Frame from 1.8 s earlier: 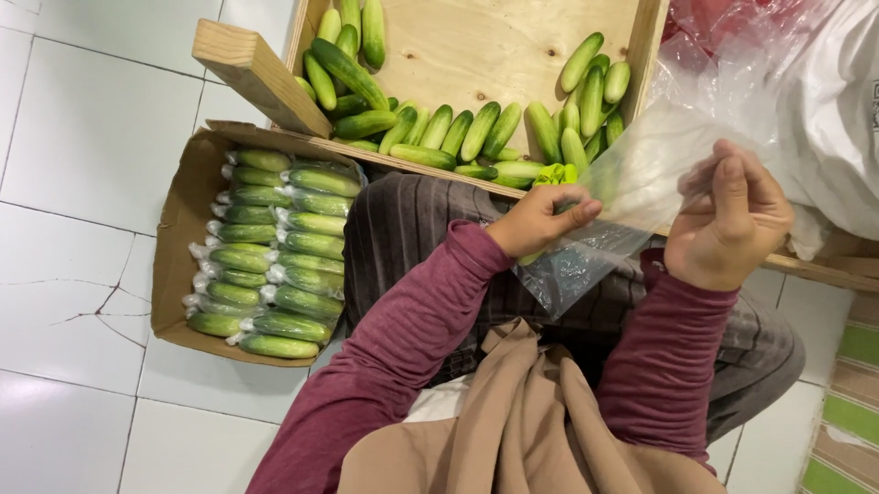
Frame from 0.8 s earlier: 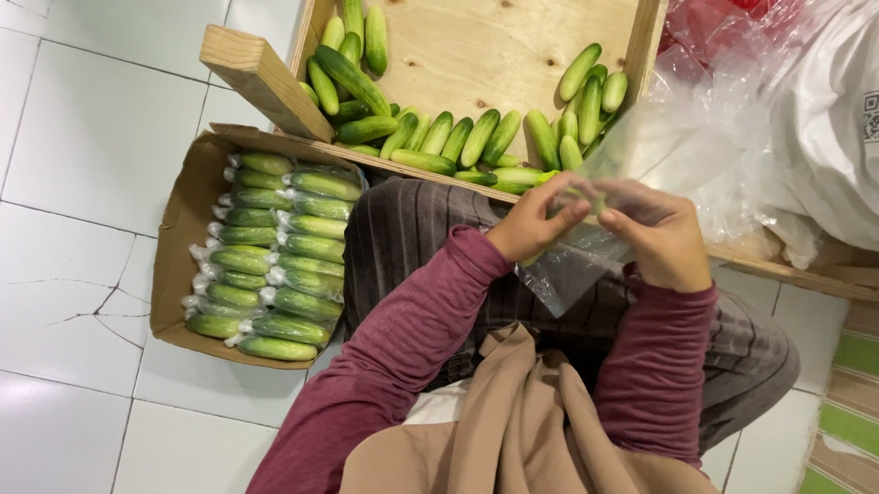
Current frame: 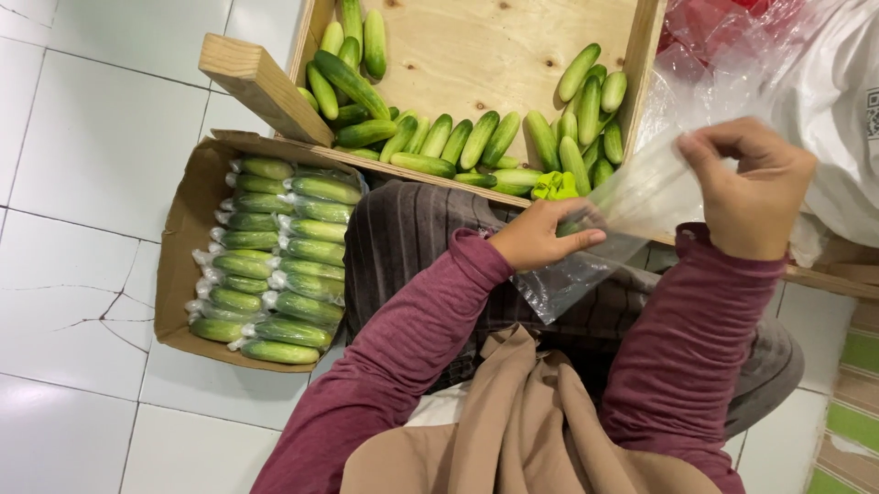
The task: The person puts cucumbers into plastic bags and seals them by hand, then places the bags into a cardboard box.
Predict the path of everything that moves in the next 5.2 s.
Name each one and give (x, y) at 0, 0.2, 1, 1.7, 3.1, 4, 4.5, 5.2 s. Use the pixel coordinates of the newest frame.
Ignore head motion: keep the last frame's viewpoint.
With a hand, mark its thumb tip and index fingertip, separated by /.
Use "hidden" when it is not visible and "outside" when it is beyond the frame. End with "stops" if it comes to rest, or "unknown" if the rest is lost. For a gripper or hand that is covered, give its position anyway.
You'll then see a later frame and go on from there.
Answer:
small green cucumber: (566, 226) (551, 222) (529, 212) (526, 214) (544, 210) (537, 206) (517, 230) (526, 260)
clear plastic bag: (615, 213) (587, 177) (549, 151) (539, 136) (545, 146) (526, 141) (521, 158) (579, 207)
left hand: (602, 238)/(603, 230) (581, 195)/(582, 192) (545, 178)/(553, 144) (539, 162)/(547, 144) (560, 172)/(565, 150) (535, 151)/(549, 132) (513, 142)/(552, 137) (568, 201)/(615, 191)
right hand: (678, 134)/(687, 138) (685, 156)/(685, 143) (579, 204)/(577, 189) (531, 211)/(539, 187) (554, 210)/(564, 186) (545, 220)/(551, 192) (520, 243)/(522, 223) (648, 143)/(638, 149)

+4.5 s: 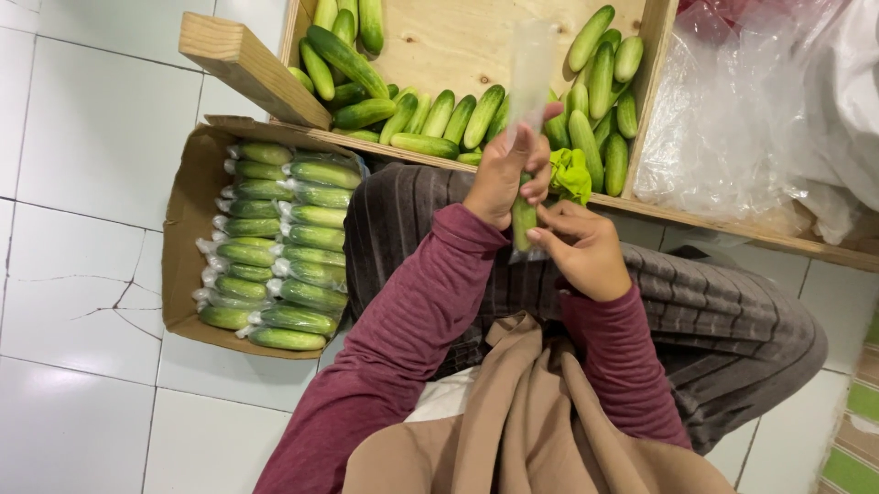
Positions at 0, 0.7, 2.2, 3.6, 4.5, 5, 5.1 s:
small green cucumber: (523, 214) (533, 246) (549, 251) (617, 190) (617, 247) (618, 283) (632, 308)
clear plastic bag: (527, 137) (589, 189) (601, 211) (606, 176) (589, 192) (622, 266) (633, 291)
left hand: (518, 121)/(560, 113) (577, 184)/(629, 170) (606, 219)/(624, 226) (618, 156)/(605, 150) (601, 204)/(591, 206) (652, 234)/(646, 232) (656, 249)/(651, 241)
right hand: (527, 227)/(528, 206) (666, 118)/(655, 124) (682, 162)/(679, 178) (572, 186)/(563, 180) (578, 220)/(583, 220) (643, 229)/(641, 232) (657, 235)/(656, 237)

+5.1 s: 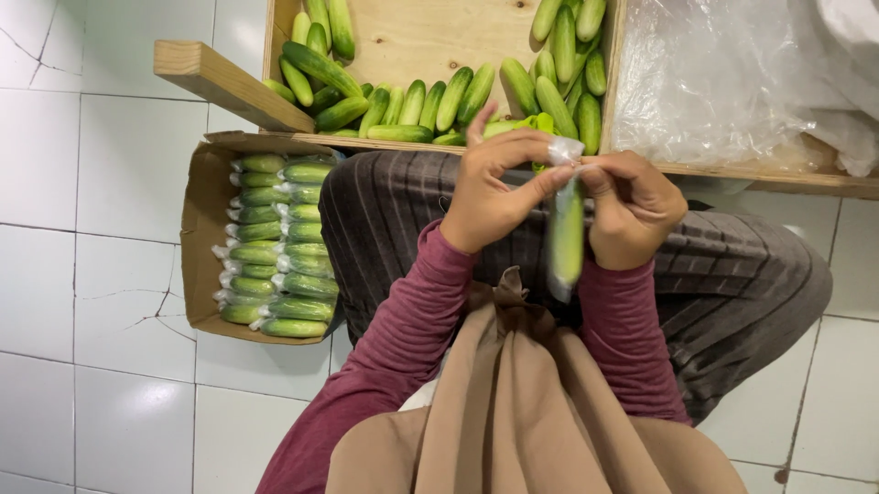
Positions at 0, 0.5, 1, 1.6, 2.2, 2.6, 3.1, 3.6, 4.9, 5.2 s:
small green cucumber: (567, 236) (557, 238) (553, 245) (527, 220) (514, 226) (515, 229) (516, 233) (512, 235) (272, 216) (248, 222)
clear plastic bag: (566, 220) (555, 223) (556, 232) (535, 196) (530, 188) (540, 182) (529, 218) (527, 217) (266, 212) (240, 221)
left hand: (575, 171)/(569, 165) (561, 174)/(554, 170) (573, 196)/(567, 187) (544, 160)/(544, 151) (540, 160)/(543, 158) (549, 167)/(552, 158) (552, 187)/(557, 152) (541, 180)/(557, 151) (248, 207)/(252, 201) (259, 242)/(247, 241)
right hand: (582, 160)/(583, 163) (599, 162)/(593, 145) (567, 171)/(565, 165) (558, 161)/(550, 170) (562, 171)/(556, 164) (561, 168)/(554, 163) (546, 188)/(549, 185) (570, 161)/(566, 173) (278, 238)/(284, 203) (256, 233)/(255, 208)

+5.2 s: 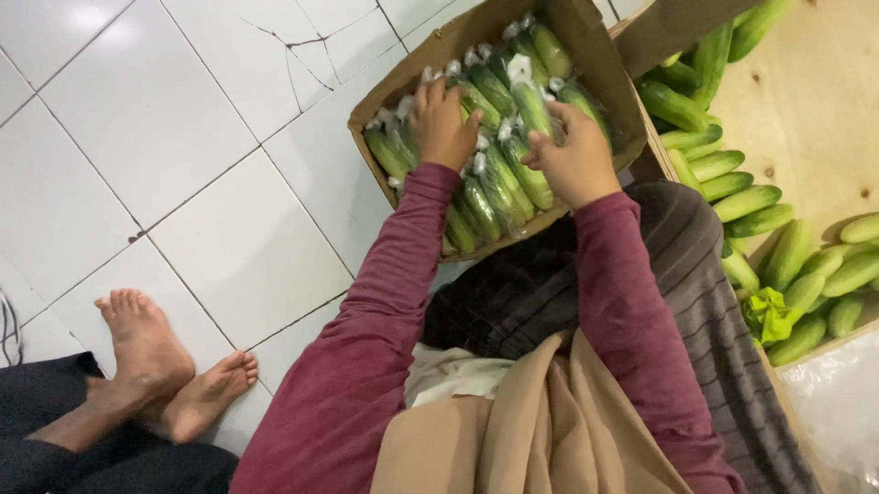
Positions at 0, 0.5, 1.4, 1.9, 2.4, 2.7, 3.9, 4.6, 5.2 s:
small green cucumber: (534, 114) (474, 104) (478, 114) hidden hidden hidden hidden hidden hidden
clear plastic bag: (530, 103) (468, 96) (472, 105) hidden hidden hidden hidden hidden hidden
lime green cloth: (769, 314) (769, 314) (769, 314) (769, 314) (773, 320) (769, 318) (751, 311) (749, 306) (742, 311)
long pale green cucumber: (861, 229) (861, 229) (861, 229) (861, 229) (861, 229) (861, 229) (861, 229) (861, 229) (878, 234)
left hand: (480, 112)/(468, 95) (468, 133)/(444, 88) (473, 131)/(454, 97) (626, 166)/(626, 127) (801, 338)/(832, 311) (799, 350)/(816, 328) outside/(859, 279) (814, 259)/(797, 244) (846, 246)/(833, 229)
right hand: (535, 136)/(549, 106) (479, 121)/(488, 100) (482, 147)/(502, 107) (707, 210)/(749, 177) (759, 325)/(786, 322) (740, 321)/(771, 321) (720, 332)/(769, 313) (721, 332)/(767, 311) (715, 331)/(761, 316)

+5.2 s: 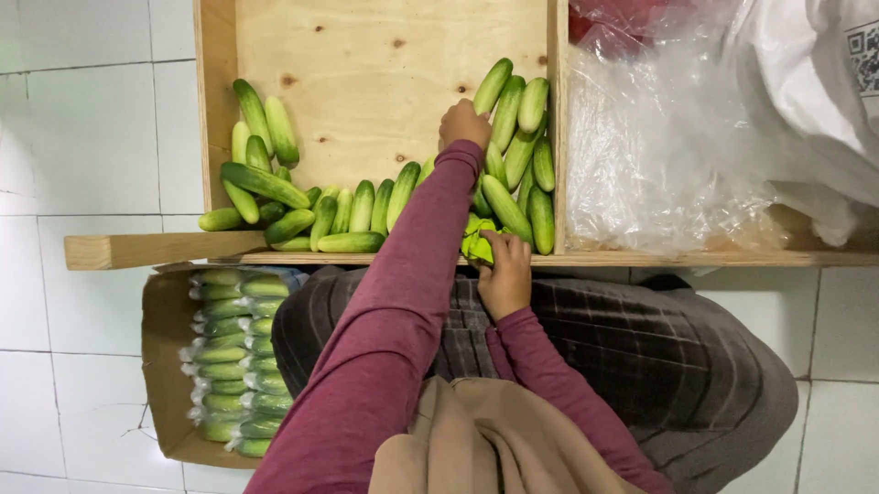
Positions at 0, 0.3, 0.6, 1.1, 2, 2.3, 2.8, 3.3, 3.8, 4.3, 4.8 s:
lime green cloth: (478, 240) (476, 240) (476, 240) (478, 242) (474, 242) (469, 242) (468, 243) (472, 241) (469, 240) (483, 247) (481, 290)
long pale green cucumber: (492, 86) (472, 93) (462, 194) (444, 215) stops
long dark green cucumber: (265, 185) (265, 185) (265, 185) (265, 185) (257, 160) (352, 213) (371, 219) (368, 227) stops
medium green cucumber: (240, 199) (240, 199) (240, 199) (240, 199) (240, 199) (240, 199) (240, 199) (218, 181) (232, 160) (364, 236) (459, 245)
left hand: (488, 116)/(474, 115) (470, 126)/(456, 126) (461, 215)/(450, 222) (431, 218)/(415, 214) (296, 173)/(277, 198) (364, 220)/(343, 221) (391, 239)/(368, 242) (257, 185)/(245, 176) (238, 171)/(227, 171) (387, 236)/(387, 192) (446, 226)/(459, 205)
right hand: (489, 267)/(485, 232) (489, 267)/(486, 232) (489, 265)/(486, 230) (487, 261)/(486, 227) (475, 256)/(480, 227) (469, 257)/(479, 226) (466, 260)/(476, 226) (473, 256)/(477, 227) (470, 256)/(477, 226) (492, 261)/(500, 245) (511, 302)/(508, 281)

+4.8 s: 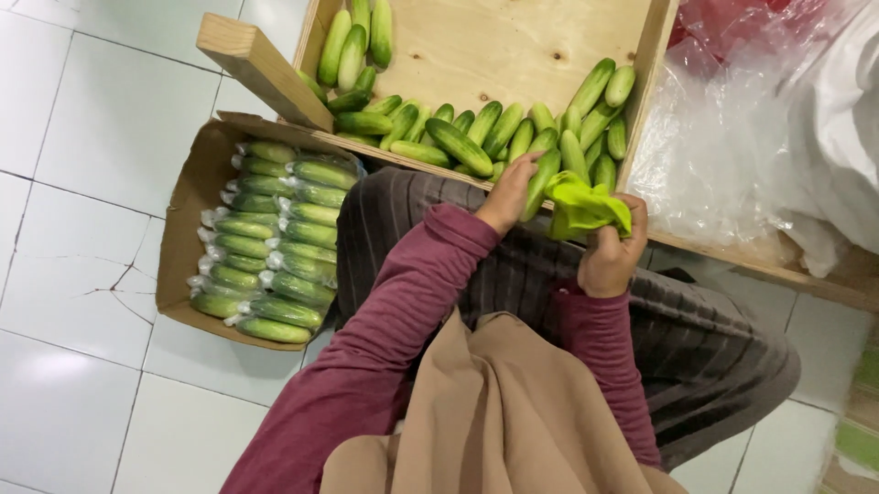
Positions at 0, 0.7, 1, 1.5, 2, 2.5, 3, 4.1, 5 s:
lime green cloth: (585, 207) (552, 177) (523, 176) (517, 193) (506, 197) (536, 180) (504, 204) (498, 212) (502, 203)
medium green cucumber: (540, 184) (540, 220) (536, 206) (529, 183) (523, 160) (527, 213) (521, 171) stops
left hand: (531, 164)/(544, 152) (545, 182)/(558, 182) (533, 175)/(548, 178) (520, 158)/(528, 161) (511, 149)/(515, 156) (539, 172)/(548, 175) (517, 147)/(520, 162) (516, 148)/(518, 157) (519, 151)/(525, 163)
right hand: (604, 228)/(610, 207) (553, 174)/(559, 154) (525, 190)/(533, 164) (531, 195)/(537, 170) (515, 201)/(524, 173) (551, 174)/(557, 152) (514, 205)/(524, 179) (513, 210)/(518, 184) (513, 205)/(522, 177)

